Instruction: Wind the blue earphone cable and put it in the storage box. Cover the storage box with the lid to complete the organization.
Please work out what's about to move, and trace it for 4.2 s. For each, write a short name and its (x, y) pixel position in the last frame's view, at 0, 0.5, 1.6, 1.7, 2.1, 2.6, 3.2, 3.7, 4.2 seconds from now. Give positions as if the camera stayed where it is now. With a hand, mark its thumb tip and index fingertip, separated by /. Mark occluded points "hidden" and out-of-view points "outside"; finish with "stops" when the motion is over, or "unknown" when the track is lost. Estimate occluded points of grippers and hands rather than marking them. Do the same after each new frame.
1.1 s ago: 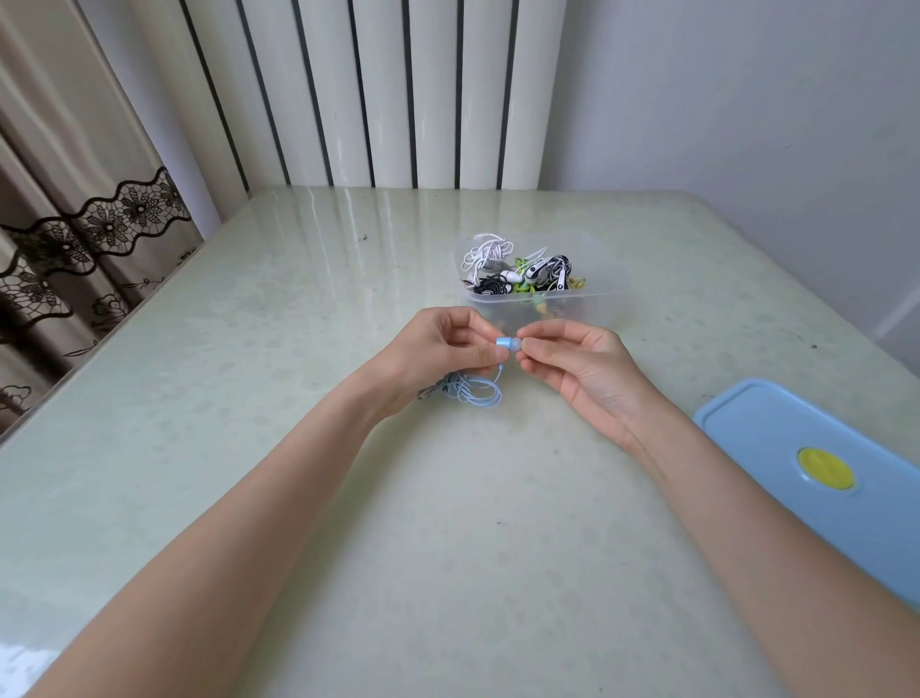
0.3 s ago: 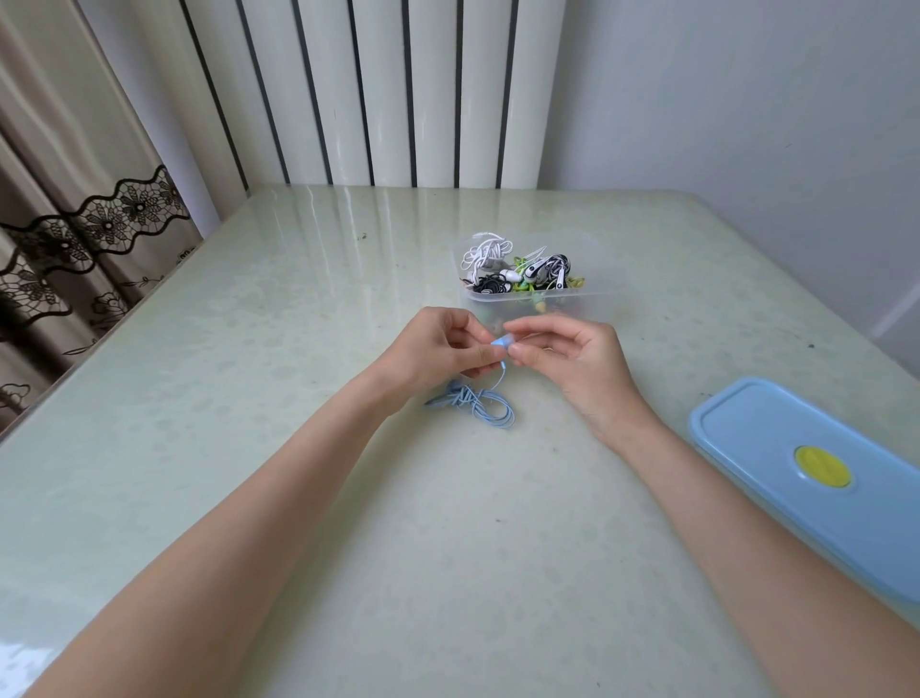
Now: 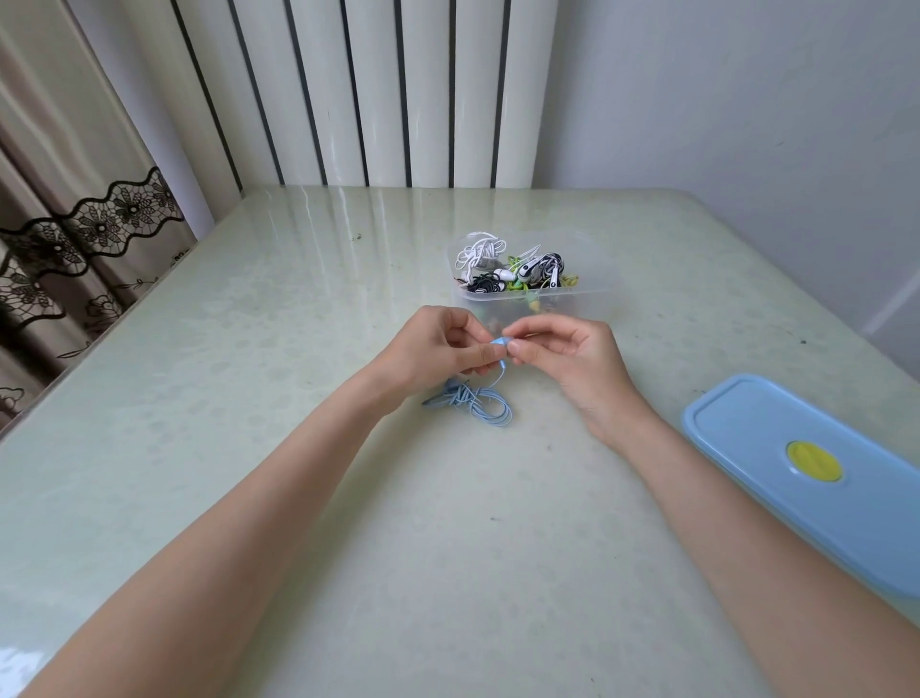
blue earphones: (477, 396) (481, 400) (526, 277) (538, 280) (525, 281) hidden hidden hidden hidden
blue lid with yellow valve: (814, 468) (814, 468) (814, 468) (814, 468) outside (842, 448) (547, 225) (540, 217) (541, 219)
left hand: (505, 351)/(492, 353) (459, 397)/(466, 353) (517, 255)/(517, 263) (520, 267)/(520, 278) (614, 330)/(632, 321) (523, 275)/(540, 250) (455, 223)/(459, 232) (449, 252)/(458, 218) (452, 252)/(468, 232)
right hand: (509, 348)/(506, 334) (479, 373)/(478, 342) (555, 271)/(550, 275) (562, 261)/(550, 267) (696, 461)/(712, 373) (606, 375)/(626, 255) (487, 293)/(456, 220) (480, 291)/(458, 227) (550, 229)/(548, 250)

